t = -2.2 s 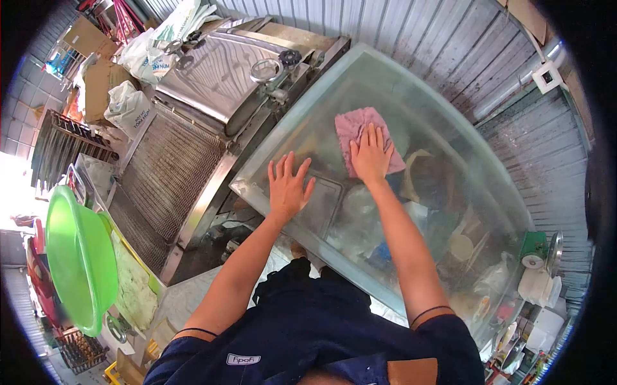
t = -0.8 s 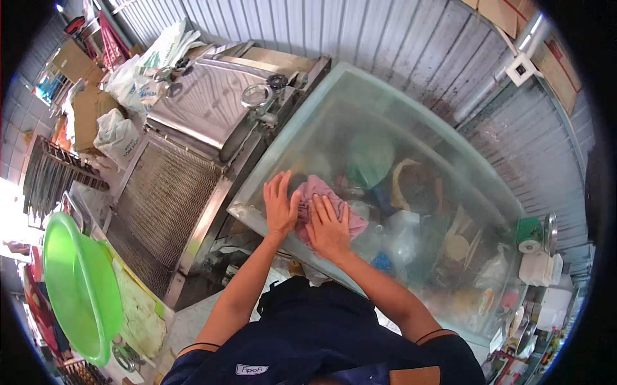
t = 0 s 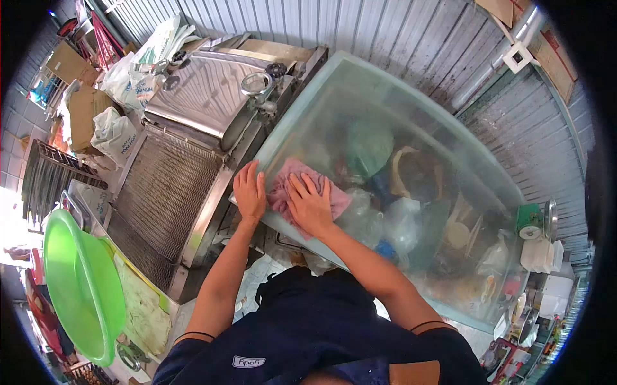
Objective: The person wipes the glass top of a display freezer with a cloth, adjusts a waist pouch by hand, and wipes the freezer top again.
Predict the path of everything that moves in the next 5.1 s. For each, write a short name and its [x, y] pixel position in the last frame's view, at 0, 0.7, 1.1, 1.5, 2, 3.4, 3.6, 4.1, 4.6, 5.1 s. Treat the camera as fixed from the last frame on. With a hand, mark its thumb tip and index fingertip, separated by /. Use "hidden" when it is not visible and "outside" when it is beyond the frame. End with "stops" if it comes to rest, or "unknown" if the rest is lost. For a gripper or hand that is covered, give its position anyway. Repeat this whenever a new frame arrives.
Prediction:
pink cloth: [307, 196] [293, 191] [278, 197] [282, 202] [342, 196] [365, 144] [365, 145] [365, 146] [370, 172] [365, 192]
left hand: [260, 175]/[254, 162] [247, 168]/[246, 158] [235, 155]/[243, 154] [248, 164]/[248, 157] [314, 184]/[310, 164] [350, 178]/[343, 159] [350, 178]/[345, 159] [350, 178]/[345, 158] [350, 176]/[341, 153] [383, 203]/[379, 179]
right hand: [290, 202]/[289, 182] [276, 194]/[273, 174] [258, 208]/[256, 187] [262, 218]/[258, 198] [326, 208]/[326, 185] [353, 142]/[358, 128] [354, 140]/[359, 127] [355, 142]/[359, 127] [356, 179]/[359, 161] [403, 193]/[407, 178]

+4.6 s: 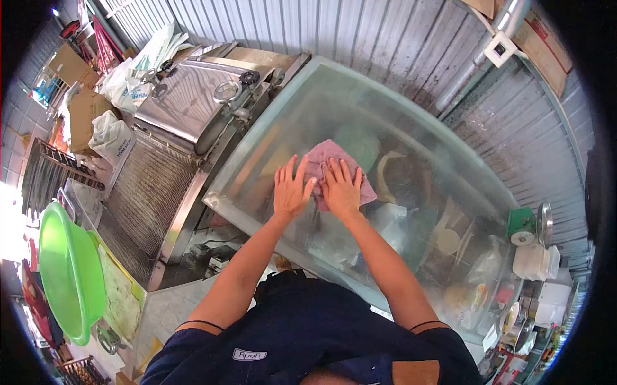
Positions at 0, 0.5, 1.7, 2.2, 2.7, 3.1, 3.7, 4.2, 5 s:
pink cloth: [337, 175] [330, 195] [337, 222] [351, 228] [353, 228] [356, 223] [355, 221] [394, 224] [393, 219]
left hand: [314, 179]/[305, 156] [349, 206]/[345, 182] [344, 234]/[351, 215] [359, 242]/[367, 221] [359, 241]/[367, 222] [363, 235]/[369, 210] [361, 237]/[361, 205] [359, 233]/[361, 217] [358, 231]/[360, 218]
right hand: [323, 182]/[326, 164] [371, 196]/[376, 181] [384, 201]/[386, 185] [384, 203]/[386, 188] [384, 203]/[386, 189] [381, 202]/[383, 188] [357, 225]/[360, 210] [390, 229]/[395, 213] [382, 226]/[393, 208]

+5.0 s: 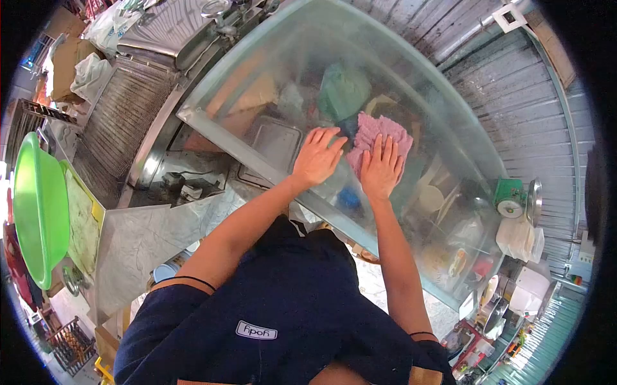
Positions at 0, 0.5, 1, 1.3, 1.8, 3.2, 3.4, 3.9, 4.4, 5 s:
pink cloth: [380, 146] [371, 148] stops
left hand: [341, 152]/[344, 138] [334, 153]/[344, 139] [333, 152]/[345, 138] [334, 152]/[345, 139] [334, 153]/[343, 139] [261, 286]/[284, 282] [257, 290]/[285, 284] [253, 280]/[278, 275] [258, 283]/[277, 278] [251, 287]/[288, 287]
right hand: [367, 152]/[380, 135] [361, 160]/[368, 140] [360, 171]/[368, 150] stops

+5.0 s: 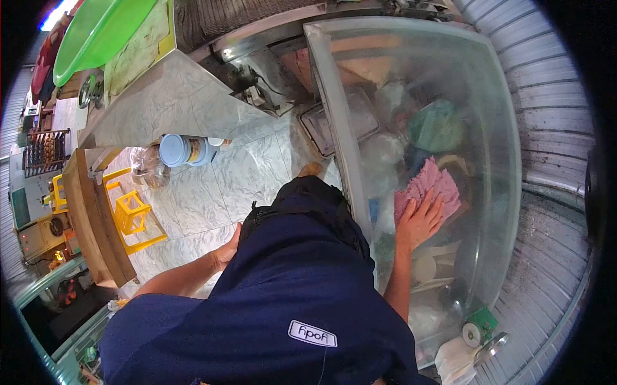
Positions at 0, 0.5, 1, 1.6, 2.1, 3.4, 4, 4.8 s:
pink cloth: [427, 193] [427, 194] [419, 215] [420, 215] hidden [417, 223] stops
left hand: [246, 216]/[274, 240] [242, 200]/[274, 213] [346, 177]/[332, 198] [376, 176]/[351, 196] [378, 173]/[353, 194] [242, 220]/[258, 234] [240, 233]/[251, 249] [292, 235]/[298, 229]
right hand: [415, 199]/[433, 188] [413, 200]/[432, 190] [403, 225]/[422, 210] [403, 223]/[421, 209] unknown

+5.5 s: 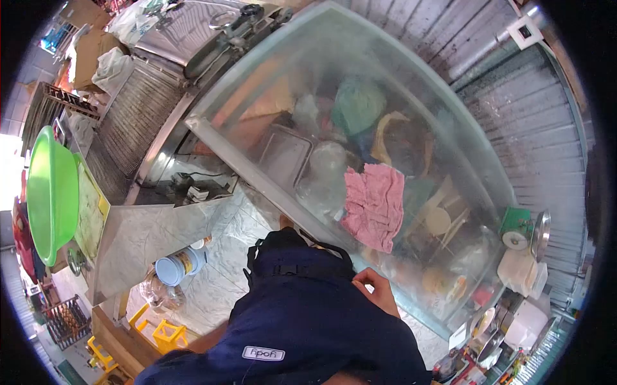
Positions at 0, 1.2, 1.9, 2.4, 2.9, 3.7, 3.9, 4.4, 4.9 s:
left hand: [222, 284]/[234, 279] [237, 292]/[265, 295] [233, 242]/[257, 257] [267, 217]/[280, 242] [284, 200]/[291, 235] [282, 200]/[291, 230] [280, 207]/[293, 230] [234, 255]/[257, 270] [259, 305]/[267, 303]
right hand: [352, 283]/[353, 282] [389, 298]/[388, 298] [398, 306]/[395, 304] [331, 278]/[324, 259] [358, 275]/[349, 256] [357, 271]/[348, 252] [356, 266]/[345, 249] [294, 269]/[284, 262] [293, 273]/[285, 260]

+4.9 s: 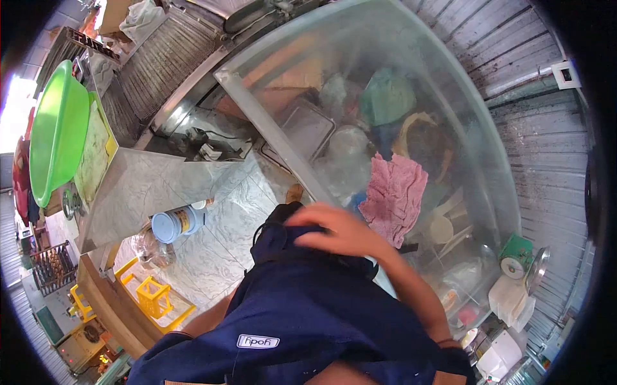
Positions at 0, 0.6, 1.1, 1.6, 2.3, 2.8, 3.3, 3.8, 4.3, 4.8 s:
pink cloth: [393, 197] [393, 197] [393, 197] [391, 192] [334, 159] [331, 135] [389, 136] [411, 129] [422, 113] [391, 91]
left hand: [256, 278]/[263, 276] [255, 238]/[253, 236] [243, 268]/[245, 264] [276, 230]/[279, 232] [316, 81]/[321, 69] [312, 69]/[318, 59] [389, 103]/[394, 86] [389, 103]/[396, 86] [395, 101]/[396, 84] [395, 86]/[391, 62]
right hand: [307, 249]/[300, 234] [360, 322]/[360, 318] [369, 300]/[369, 296] [370, 198]/[386, 174] [314, 167]/[323, 141] [311, 143]/[324, 120] [373, 130]/[388, 116] [397, 127]/[412, 114] [412, 106]/[426, 95] [376, 95]/[381, 75]

